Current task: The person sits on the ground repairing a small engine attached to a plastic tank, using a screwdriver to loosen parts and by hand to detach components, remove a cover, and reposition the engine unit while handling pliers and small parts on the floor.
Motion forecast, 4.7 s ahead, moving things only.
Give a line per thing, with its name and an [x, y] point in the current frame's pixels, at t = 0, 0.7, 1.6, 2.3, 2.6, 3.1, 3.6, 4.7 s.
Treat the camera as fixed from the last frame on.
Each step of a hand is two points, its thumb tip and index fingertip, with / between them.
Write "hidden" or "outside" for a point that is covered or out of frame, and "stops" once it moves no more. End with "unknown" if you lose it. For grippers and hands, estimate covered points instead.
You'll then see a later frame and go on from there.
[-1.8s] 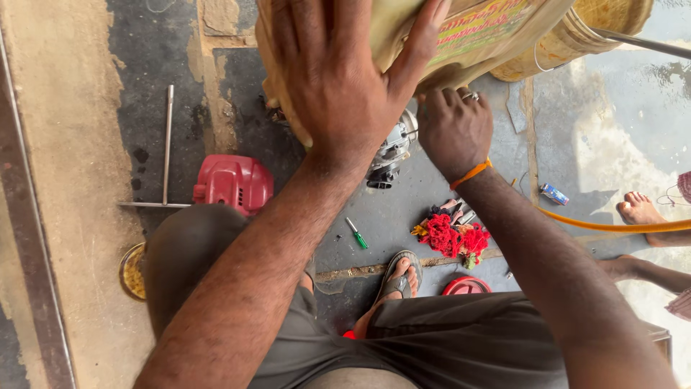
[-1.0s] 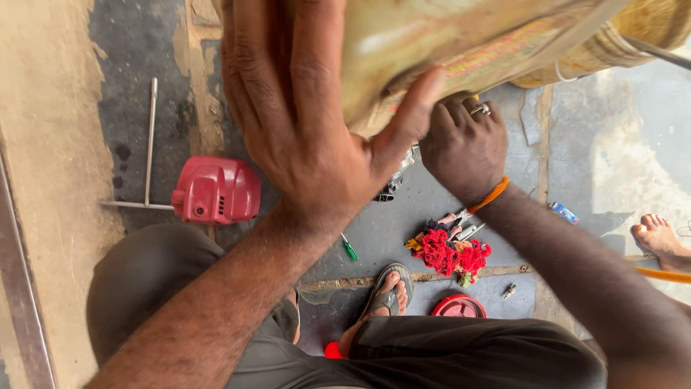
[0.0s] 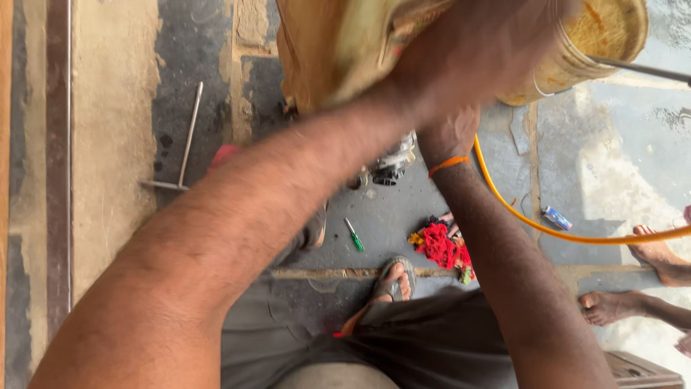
yellowish plastic sprayer tank with engine: [356, 49] [408, 12] [425, 20] outside outside [470, 1] stops
teal T-handle hex key: hidden hidden hidden [466, 61] [478, 49] [493, 63] hidden hidden
right hand: [422, 95]/[431, 93] [429, 84]/[431, 80] [450, 105]/[453, 68] [460, 56]/[470, 50] [475, 59]/[484, 45] [494, 78]/[499, 64] [501, 75]/[496, 61] [500, 79]/[500, 61]

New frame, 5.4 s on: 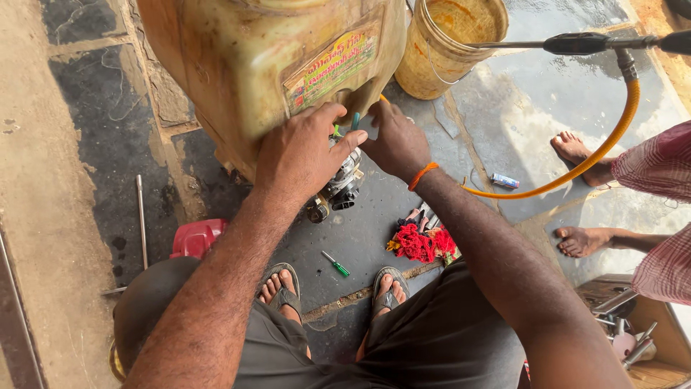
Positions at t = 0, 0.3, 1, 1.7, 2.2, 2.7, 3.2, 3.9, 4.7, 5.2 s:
yellowish plastic sprayer tank with engine: [275, 65] [278, 66] [278, 62] [266, 86] [267, 86] [266, 85] [268, 81] [265, 83] [264, 89] [263, 105]
teal T-handle hex key: [355, 121] [356, 136] [351, 141] [351, 131] [351, 123] [352, 124] [354, 125] [352, 126] hidden hidden
left hand: [365, 134]/[340, 111] [365, 142]/[342, 118] [356, 157]/[337, 131] [354, 147]/[332, 122] [357, 144]/[333, 118] [356, 143]/[331, 116] [355, 144]/[330, 117] [353, 142]/[329, 115] [377, 138]/[352, 109] [382, 150]/[355, 119]
right hand: [357, 136]/[369, 115] [363, 142]/[353, 130] [351, 145]/[354, 133] [350, 144]/[341, 132] [357, 129]/[354, 118] [359, 136]/[354, 125] [364, 119]/[366, 113] [359, 122]/[360, 109] [356, 140]/[346, 125] [361, 219]/[365, 212]

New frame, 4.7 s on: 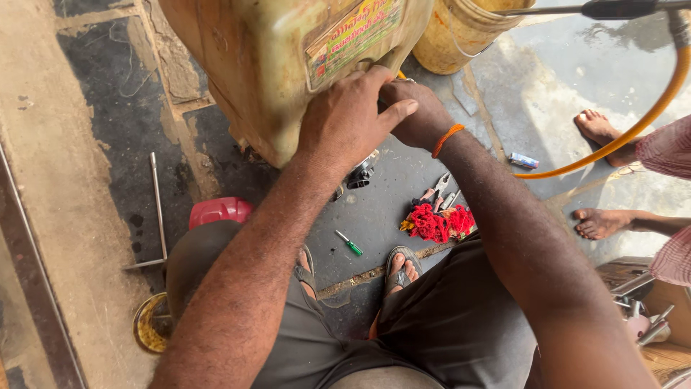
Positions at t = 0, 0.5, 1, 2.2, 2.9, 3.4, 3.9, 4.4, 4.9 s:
yellowish plastic sprayer tank with engine: [292, 54] [290, 72] [293, 58] [292, 51] [290, 54] [294, 52] [290, 71] [295, 82] [304, 72]
left hand: [412, 109]/[384, 78] [418, 121]/[388, 88] [410, 112]/[381, 81] [412, 101]/[387, 63] [410, 104]/[379, 78] [410, 104]/[381, 76] [412, 109]/[380, 83] stops
right hand: [383, 114]/[373, 97] [382, 198]/[386, 191] [375, 138]/[376, 130] [363, 134]/[372, 113] [368, 126]/[365, 116] [343, 146]/[340, 117] [383, 175]/[380, 164] [395, 161]/[400, 157] [363, 148]/[356, 130]

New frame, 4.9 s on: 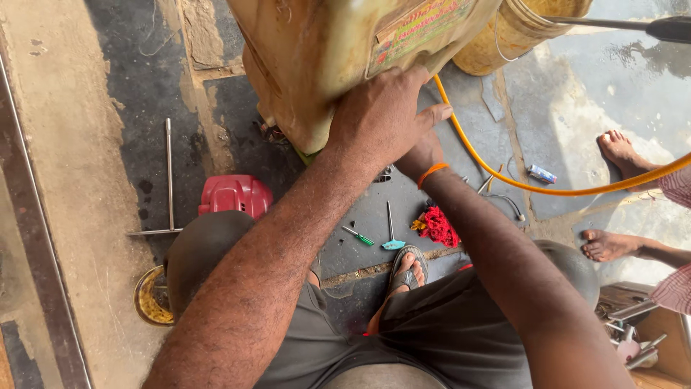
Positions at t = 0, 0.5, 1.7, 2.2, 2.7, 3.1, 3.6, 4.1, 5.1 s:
yellowish plastic sprayer tank with engine: [345, 54] [342, 53] [338, 71] stops
teal T-handle hex key: [392, 237] [392, 237] [392, 237] [390, 231] [451, 137] [416, 118] [412, 114] [405, 115] [395, 124]
left hand: [450, 113]/[422, 80] [447, 116]/[418, 81] [443, 126]/[415, 93] [431, 130]/[406, 100] [397, 132]/[402, 118] [386, 120]/[388, 114] [384, 121]/[379, 119] [378, 124]/[376, 120] [379, 123]/[374, 122]
right hand: [381, 139]/[377, 119] [362, 142]/[364, 119] [410, 177]/[415, 172] [386, 237]/[385, 225] [421, 115]/[428, 106] [391, 109]/[397, 102] [391, 112]/[396, 104] [385, 115]/[395, 107] [396, 112]/[386, 104]

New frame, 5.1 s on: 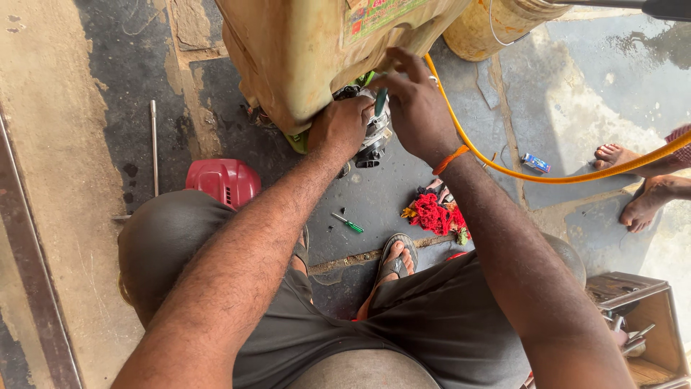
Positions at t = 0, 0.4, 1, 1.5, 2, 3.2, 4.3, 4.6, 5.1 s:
teal T-handle hex key: [380, 102] [387, 92] [388, 79] [382, 101] [415, 146] [387, 203] stops
red rag with yellow and black patches: [428, 212] [428, 212] [428, 212] [428, 212] [428, 212] [428, 212] [428, 212] [427, 209] [431, 141]
left hand: [374, 108]/[369, 107] [376, 109]/[373, 103] [381, 105]/[376, 102] [378, 113]/[372, 105] [430, 114]/[412, 78] [457, 77]/[433, 51] [360, 149]/[343, 133] [364, 148]/[347, 130] [357, 127]/[347, 112]
right hand: [389, 96]/[379, 87] [392, 88]/[386, 80] [392, 96]/[379, 93] [393, 98]/[379, 91] [412, 150]/[417, 144] [385, 162]/[391, 158] [439, 204]/[466, 209] [412, 210]/[430, 197] [436, 128]/[432, 127]

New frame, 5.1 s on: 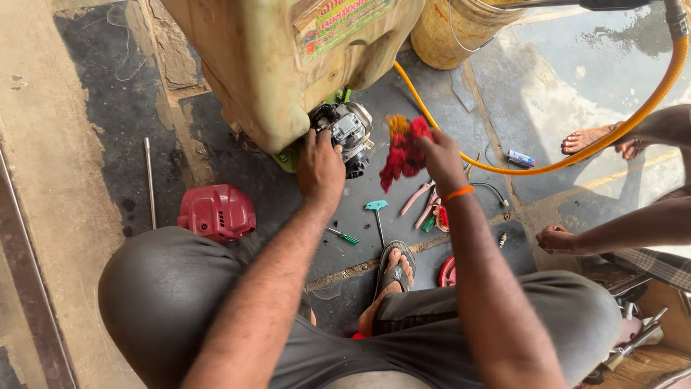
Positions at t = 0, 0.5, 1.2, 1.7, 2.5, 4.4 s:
yellowish plastic sprayer tank with engine: [297, 59] [297, 59] [297, 59] [297, 59] [297, 59] [315, 46]
red rag with yellow and black patches: [404, 149] [342, 138] [338, 145] [336, 143] [350, 125] [405, 183]
small metal engine valve cover: [347, 128] hidden hidden hidden hidden [393, 184]
left hand: [339, 144]/[328, 132] [341, 152]/[329, 136] [343, 161]/[328, 142] [350, 167]/[330, 146] [344, 155]/[330, 141] [324, 3]/outside
right hand: [415, 138]/[412, 137] [370, 148]/[354, 113] [361, 164]/[341, 122] [357, 163]/[344, 125] [375, 135]/[365, 95] [409, 168]/[396, 172]

